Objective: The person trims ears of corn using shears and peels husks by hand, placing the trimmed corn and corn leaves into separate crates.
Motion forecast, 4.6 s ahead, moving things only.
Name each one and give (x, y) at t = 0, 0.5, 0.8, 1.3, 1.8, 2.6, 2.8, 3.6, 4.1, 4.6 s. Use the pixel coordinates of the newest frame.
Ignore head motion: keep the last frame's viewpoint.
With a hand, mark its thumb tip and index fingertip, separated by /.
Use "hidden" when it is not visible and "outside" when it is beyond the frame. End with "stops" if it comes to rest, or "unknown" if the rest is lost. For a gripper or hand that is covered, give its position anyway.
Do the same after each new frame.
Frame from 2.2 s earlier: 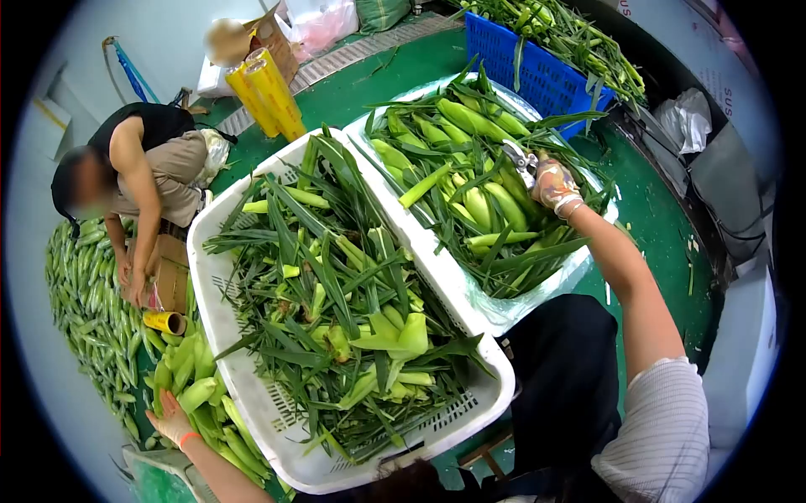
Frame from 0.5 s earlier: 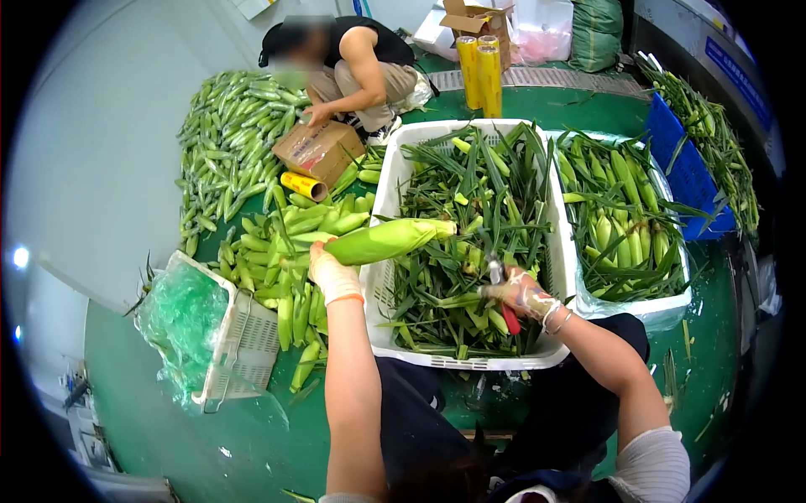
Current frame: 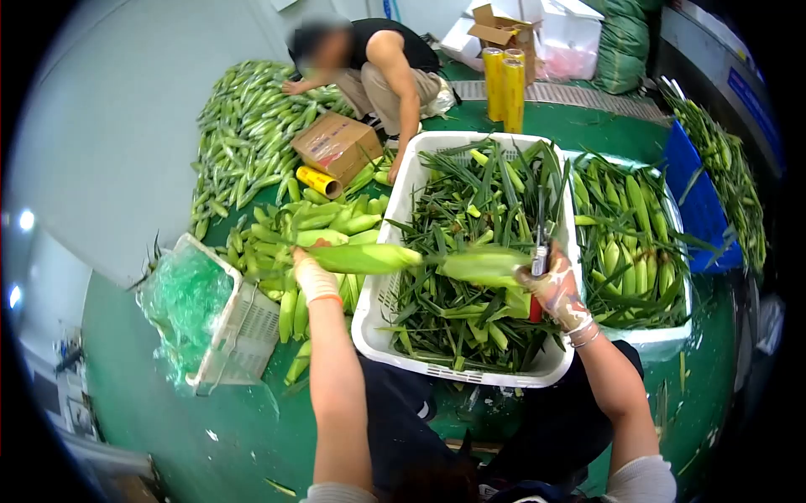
red-handled pruning shears: (539, 264) (492, 289) (514, 285) (461, 295) (502, 300) (511, 304) (495, 316) (651, 222) (657, 234) (648, 229)
green ear of corn: (359, 259) (435, 263) (407, 243) (405, 246) (402, 258) (403, 307) (415, 321) (318, 216) hidden hidden
pale green corn husk: (485, 267) (516, 246) stops
left hand: (299, 243)/(318, 240) (401, 216)/(416, 220) (364, 221)/(378, 222) (372, 229)/(381, 228) (404, 232)/(408, 234) (415, 310)/(435, 292) (419, 324)/(444, 311) (283, 226)/(289, 224) (368, 257)/(371, 260) (446, 286)/(446, 283)
right hand: (512, 272)/(531, 251) (463, 302)/(478, 286) (484, 296)/(501, 279) (441, 301)/(464, 282) (482, 318)/(496, 288) (496, 327)/(499, 318) (484, 341)/(476, 325) (645, 222)/(649, 224) (656, 230)/(661, 230) (647, 223)/(651, 223)

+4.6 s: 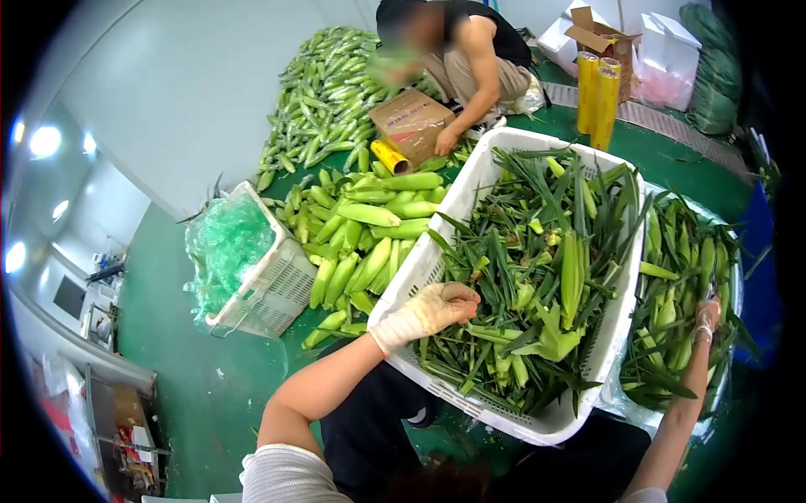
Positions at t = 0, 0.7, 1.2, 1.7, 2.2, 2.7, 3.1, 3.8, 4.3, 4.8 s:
red-handled pruning shears: (709, 298) (555, 371) (570, 317) (503, 314) (509, 324) (506, 342) (523, 327) (641, 324) (671, 281) (775, 276)
green ear of corn: (707, 264) (562, 323) (422, 236) (447, 241) (467, 283) (458, 263) (460, 283) (387, 201) hidden hidden
green ear of corn: hidden hidden hidden hidden hidden hidden hidden (711, 310) (692, 296) (709, 257)
left hand: (474, 307)/(477, 302) (533, 352)/(553, 312) (358, 201)/(374, 207) (367, 217)/(393, 221) (456, 214)/(470, 226) (462, 289)/(454, 254) (460, 310)/(466, 271) (360, 177)/(371, 182) (384, 177)/(393, 183) (564, 362)/(572, 352)
right hand: (710, 291)/(713, 291) (571, 370)/(570, 327) (533, 318)/(577, 277) (469, 313)/(488, 303) (474, 336)/(494, 314) (475, 356)/(516, 325) (498, 344)/(504, 345) (624, 324)/(619, 338) (671, 294)/(676, 295) (752, 252)/(771, 255)

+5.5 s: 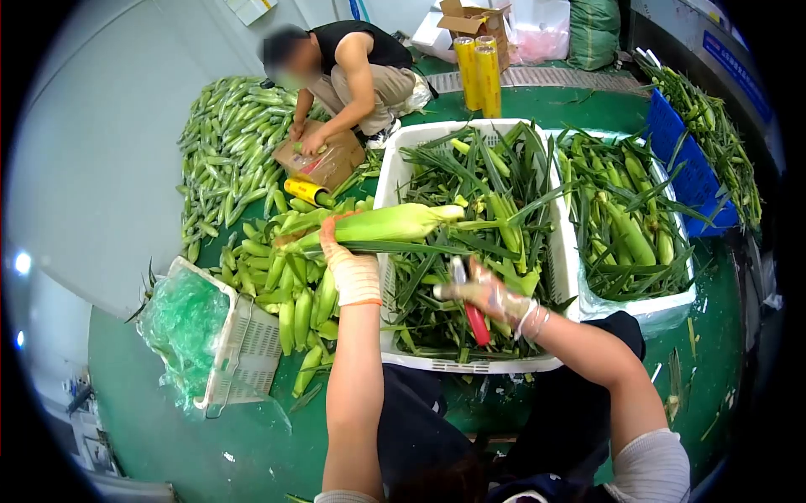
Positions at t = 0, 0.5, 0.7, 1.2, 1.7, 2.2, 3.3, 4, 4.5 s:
red-handled pruning shears: (466, 296) (487, 298) (481, 268) (498, 244) (472, 275) (508, 283) (632, 220) (513, 251) (479, 272)
green ear of corn: (382, 225) (374, 234) (408, 245) (367, 277) (442, 231) (441, 288) (347, 213) hidden hidden
green ear of corn: (631, 234) (631, 234) (631, 234) (631, 234) (631, 234) (631, 234) (622, 217) (408, 228) (394, 233)
left hand: (327, 219)/(338, 218) (310, 218)/(333, 222) (339, 209)/(366, 217) (326, 230)/(335, 232) (450, 240)/(424, 227) (449, 295)/(437, 261) (314, 201)/(321, 202) (330, 222)/(345, 219) (321, 236)/(335, 231)
right hand: (440, 291)/(469, 257) (469, 306)/(483, 297) (460, 283)/(478, 255) (485, 267)/(509, 233) (448, 290)/(477, 257) (495, 304)/(495, 287) (630, 236)/(644, 221) (490, 279)/(517, 241) (461, 286)/(466, 274)

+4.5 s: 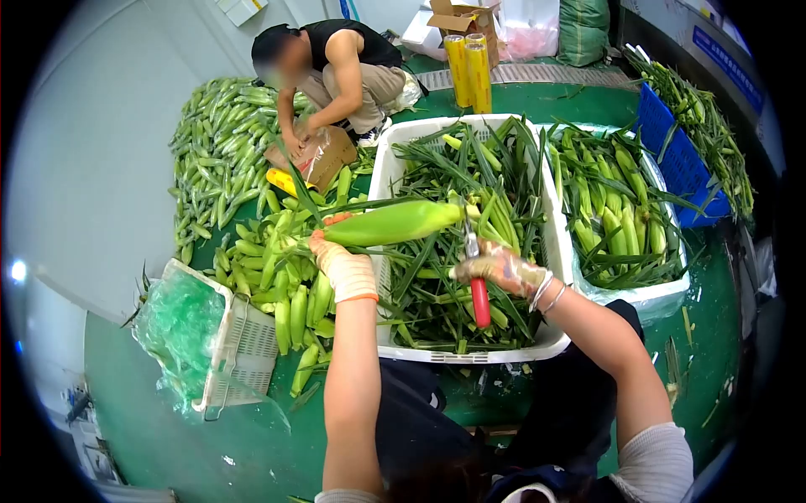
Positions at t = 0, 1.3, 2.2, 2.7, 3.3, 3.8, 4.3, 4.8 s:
red-handled pruning shears: (475, 262) (484, 251) (489, 275) (513, 264) (536, 245) (603, 220) (652, 167) (487, 290)
green ear of corn: (390, 224) (414, 239) (471, 242) (451, 273) (422, 252) (323, 211) hidden hidden
green ear of corn: hidden hidden (619, 233) (619, 233) (619, 233) (614, 208) (619, 145) (394, 215)
left hand: (318, 230)/(331, 225) (345, 203)/(341, 224) (477, 250)/(459, 239) (455, 288)/(446, 252) (393, 236)/(409, 231) (286, 215)/(296, 214) (513, 237)/(522, 245) (327, 218)/(342, 213)
right hand: (458, 275)/(462, 265) (468, 271)/(484, 244) (469, 290)/(489, 264) (498, 280)/(505, 277) (523, 252)/(525, 269) (614, 230)/(619, 223) (615, 165)/(630, 148) (468, 302)/(495, 261)

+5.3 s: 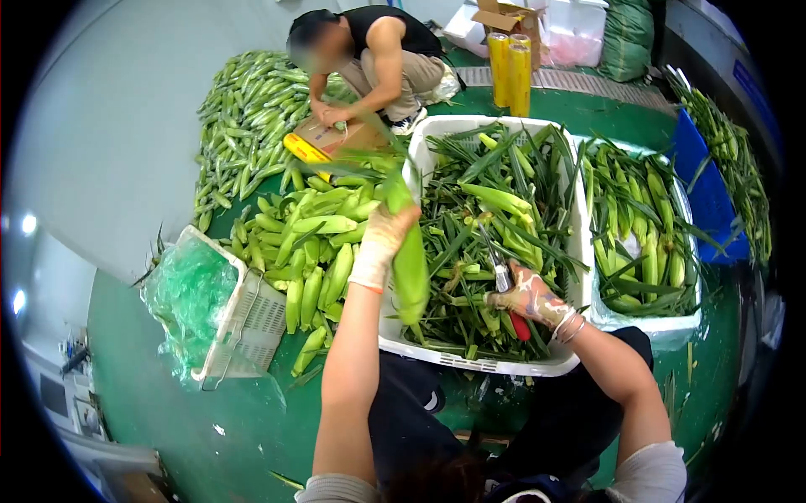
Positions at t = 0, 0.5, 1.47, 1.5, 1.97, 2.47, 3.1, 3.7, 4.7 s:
red-handled pruning shears: (505, 284) (516, 283) (561, 197) (551, 202) (503, 155) (420, 196) (655, 239) (660, 248) (512, 285)
green ear of corn: (407, 255) (442, 295) (396, 273) (396, 275) (371, 254) (402, 272) (350, 220) (350, 220) hidden
green ear of corn: hidden hidden hidden hidden hidden hidden (626, 254) (630, 265) (416, 219)
left hand: (412, 214)/(409, 203) (482, 277)/(475, 257) (385, 227)/(397, 223) (386, 230)/(400, 225) (328, 221)/(349, 214) (365, 233)/(397, 228) (306, 211)/(312, 210) (394, 228)/(394, 236) (432, 234)/(424, 218)
right hand: (488, 297)/(505, 274) (499, 297)/(501, 285) (530, 205)/(538, 205) (520, 207)/(531, 207) (478, 167)/(486, 163) (407, 201)/(420, 190) (637, 233)/(652, 237) (652, 260)/(665, 256) (500, 308)/(513, 268)

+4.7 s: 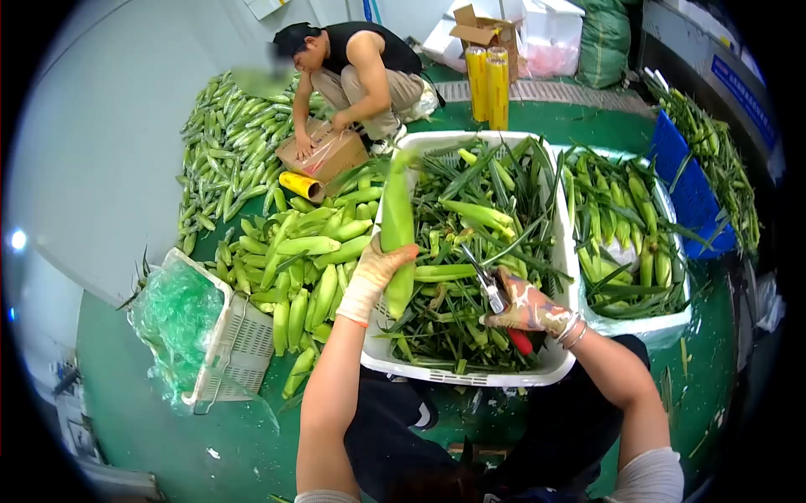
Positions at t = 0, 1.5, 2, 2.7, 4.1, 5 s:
red-handled pruning shears: (497, 299) (640, 230) (654, 208) (553, 260) (541, 279) (488, 310)
green ear of corn: (398, 239) (322, 233) hidden hidden hidden hidden
green ear of corn: (642, 201) (642, 201) (643, 199) (412, 262) (380, 271) (433, 265)
long green corn husk: hidden hidden hidden hidden (467, 268) (504, 251)
left hand: (414, 253)/(406, 237) (306, 213)/(317, 215) (372, 223)/(367, 218) (367, 215)/(382, 219) (337, 227)/(351, 231) (445, 277)/(426, 251)
right hand: (486, 323)/(497, 282) (630, 238)/(644, 233) (655, 217)/(661, 213) (528, 276)/(551, 236) (515, 290)/(532, 273) (468, 321)/(479, 299)

